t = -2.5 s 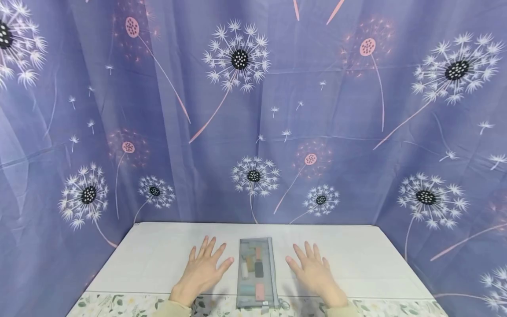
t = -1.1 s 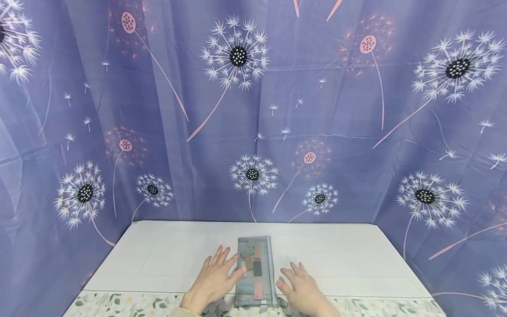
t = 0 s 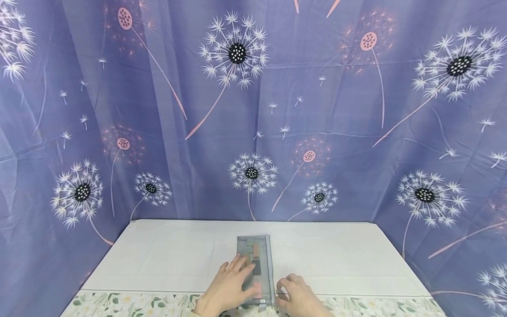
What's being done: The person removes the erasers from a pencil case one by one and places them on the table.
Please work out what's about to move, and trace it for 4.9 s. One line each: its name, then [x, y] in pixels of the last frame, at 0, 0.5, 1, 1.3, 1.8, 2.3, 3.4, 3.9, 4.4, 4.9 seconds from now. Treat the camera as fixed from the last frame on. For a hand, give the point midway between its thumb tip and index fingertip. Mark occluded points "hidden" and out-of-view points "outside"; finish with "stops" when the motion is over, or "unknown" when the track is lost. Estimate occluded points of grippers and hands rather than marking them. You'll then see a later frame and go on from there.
left hand: [260, 277] [270, 291] [273, 296] [274, 299] [273, 299] [271, 299] [269, 303] [268, 300] [266, 296] [264, 289]
right hand: [278, 298] [279, 305] [279, 305] [280, 306] [278, 302] [279, 302] [279, 295] [281, 294] [278, 286] [276, 279]

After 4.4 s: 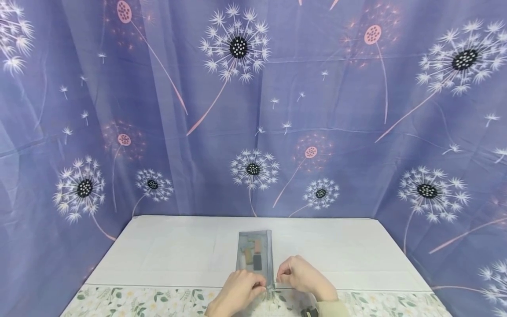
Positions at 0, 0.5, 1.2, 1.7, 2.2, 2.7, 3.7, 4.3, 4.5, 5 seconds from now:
left hand: [268, 291] [266, 285] [265, 282] [266, 281] [264, 281] [264, 281] [265, 284] stops
right hand: [280, 281] [277, 274] [278, 266] [277, 258] [277, 248] [278, 241] [278, 233] stops

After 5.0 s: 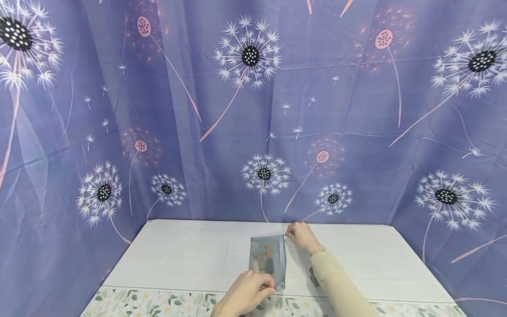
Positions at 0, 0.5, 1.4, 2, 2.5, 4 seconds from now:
gray mesh pencil case: [267, 261] [267, 262] [270, 268] [270, 267] [273, 267] [272, 277]
left hand: [278, 292] [278, 293] [279, 298] [282, 284] [284, 281] [283, 267]
right hand: [289, 235] [289, 236] [290, 237] [289, 255] [287, 265] [289, 269]

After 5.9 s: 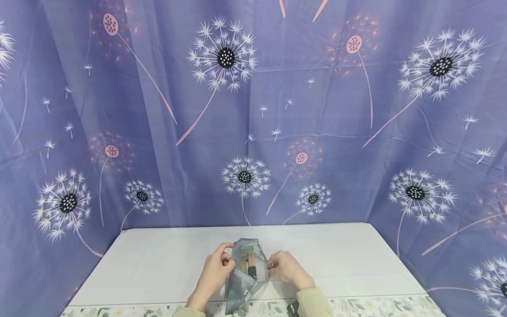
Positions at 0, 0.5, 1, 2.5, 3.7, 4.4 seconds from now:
left hand: [235, 254] [239, 260] [240, 259] [242, 260] stops
right hand: [271, 272] [270, 271] [262, 266] [252, 287] [255, 278] [257, 276]

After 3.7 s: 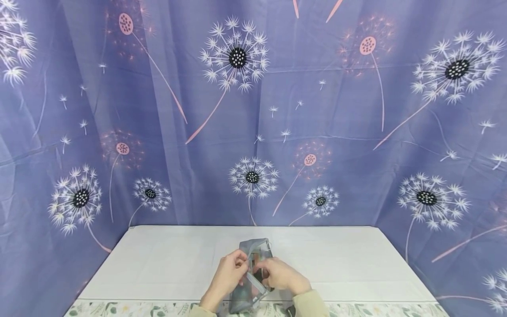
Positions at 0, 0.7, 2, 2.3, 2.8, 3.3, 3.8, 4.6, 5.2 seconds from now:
black eraser: [262, 275] [262, 275] [268, 271] [281, 261] [310, 254] [336, 261] [346, 268] stops
right hand: [261, 279] [264, 277] [274, 273] [288, 263] [317, 257] [342, 264] [352, 270] stops

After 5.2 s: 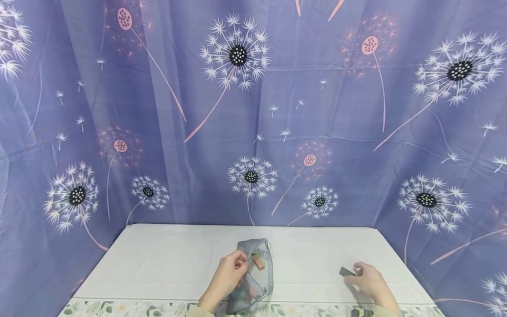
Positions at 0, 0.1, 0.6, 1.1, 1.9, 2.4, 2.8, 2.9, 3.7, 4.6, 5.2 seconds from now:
orange eraser: [258, 262] [258, 262] [258, 262] [258, 262] [258, 262] [259, 261] [260, 260] [260, 261] [260, 260] [268, 258] [286, 251]
right hand: [353, 273] [354, 270] [352, 256] [325, 245] [273, 256] [259, 259] [259, 260] [260, 260] [261, 261] [274, 261] [292, 255]

